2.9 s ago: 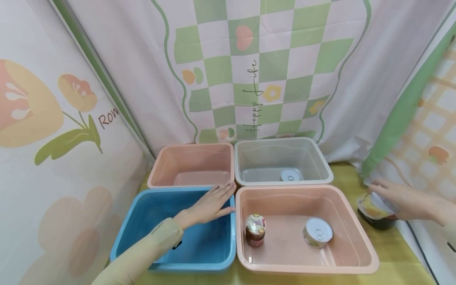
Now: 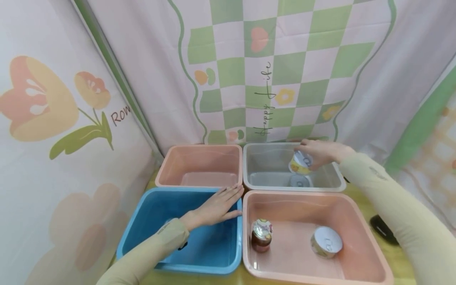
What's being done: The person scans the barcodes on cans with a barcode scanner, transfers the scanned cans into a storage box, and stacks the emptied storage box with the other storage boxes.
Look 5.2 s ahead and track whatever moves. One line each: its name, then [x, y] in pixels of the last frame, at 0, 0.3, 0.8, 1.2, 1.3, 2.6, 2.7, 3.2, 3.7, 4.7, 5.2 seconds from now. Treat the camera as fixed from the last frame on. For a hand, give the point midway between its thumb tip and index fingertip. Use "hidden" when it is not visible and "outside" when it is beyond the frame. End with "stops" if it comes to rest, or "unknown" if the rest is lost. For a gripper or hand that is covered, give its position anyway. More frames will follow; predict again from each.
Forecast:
yellow-labeled can: [301, 163] [292, 166] [283, 169] [277, 173] [276, 173] [272, 180] stops
right hand: [310, 160] [302, 163] [292, 168] [285, 172] [284, 172] [284, 180] [283, 180] [278, 174] [279, 171] [296, 172] [305, 179]

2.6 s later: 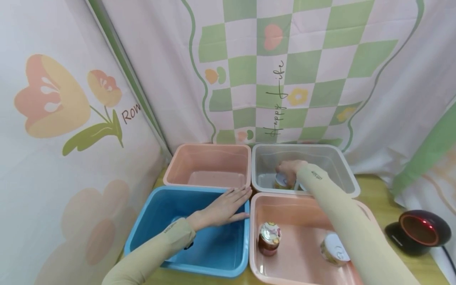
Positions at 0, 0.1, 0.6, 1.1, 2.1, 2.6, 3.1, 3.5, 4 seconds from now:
right hand: [294, 182] [293, 183] [288, 176] [289, 174] [307, 175] [317, 183] [321, 194] [327, 205] [327, 217]

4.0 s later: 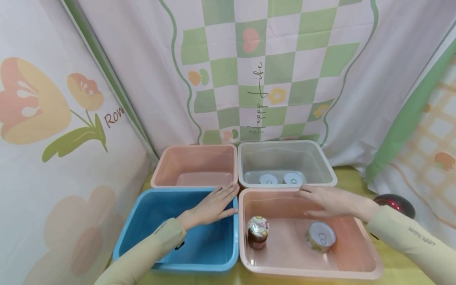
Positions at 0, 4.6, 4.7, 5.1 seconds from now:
green-labeled can: [320, 236] hidden hidden [298, 231]

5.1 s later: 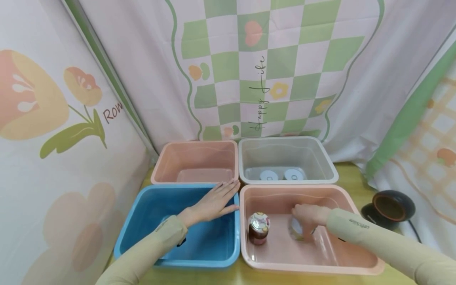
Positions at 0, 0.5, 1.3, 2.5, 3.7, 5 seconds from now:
green-labeled can: [299, 227] [295, 227] [285, 223] [291, 214] [317, 195] [357, 186]
right hand: [312, 230] [307, 228] [292, 226] [300, 215] [327, 193] [367, 181]

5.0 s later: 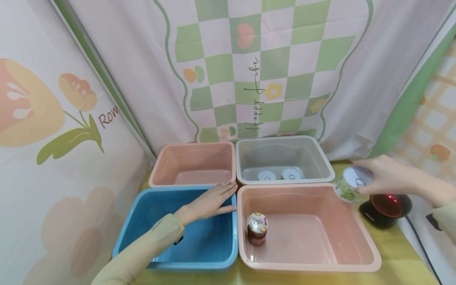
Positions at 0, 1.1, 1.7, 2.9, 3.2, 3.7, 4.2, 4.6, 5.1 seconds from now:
green-labeled can: [353, 184] [378, 196] [383, 206] [377, 209] [378, 210] [383, 213] stops
right hand: [362, 179] [386, 189] [394, 199] [390, 206] [394, 209] [401, 214] [402, 217] [404, 219] [404, 223]

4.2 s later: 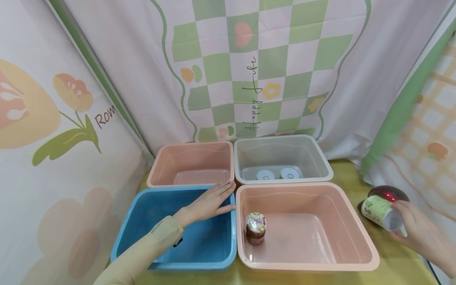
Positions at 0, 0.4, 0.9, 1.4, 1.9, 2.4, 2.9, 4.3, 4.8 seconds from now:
green-labeled can: [381, 213] [382, 212] [380, 214] [380, 216] [379, 217] [377, 213] [377, 205] [346, 159] [324, 151]
right hand: [400, 216] [403, 218] [402, 222] [401, 224] [401, 224] [397, 217] [396, 206] [362, 160] [340, 152]

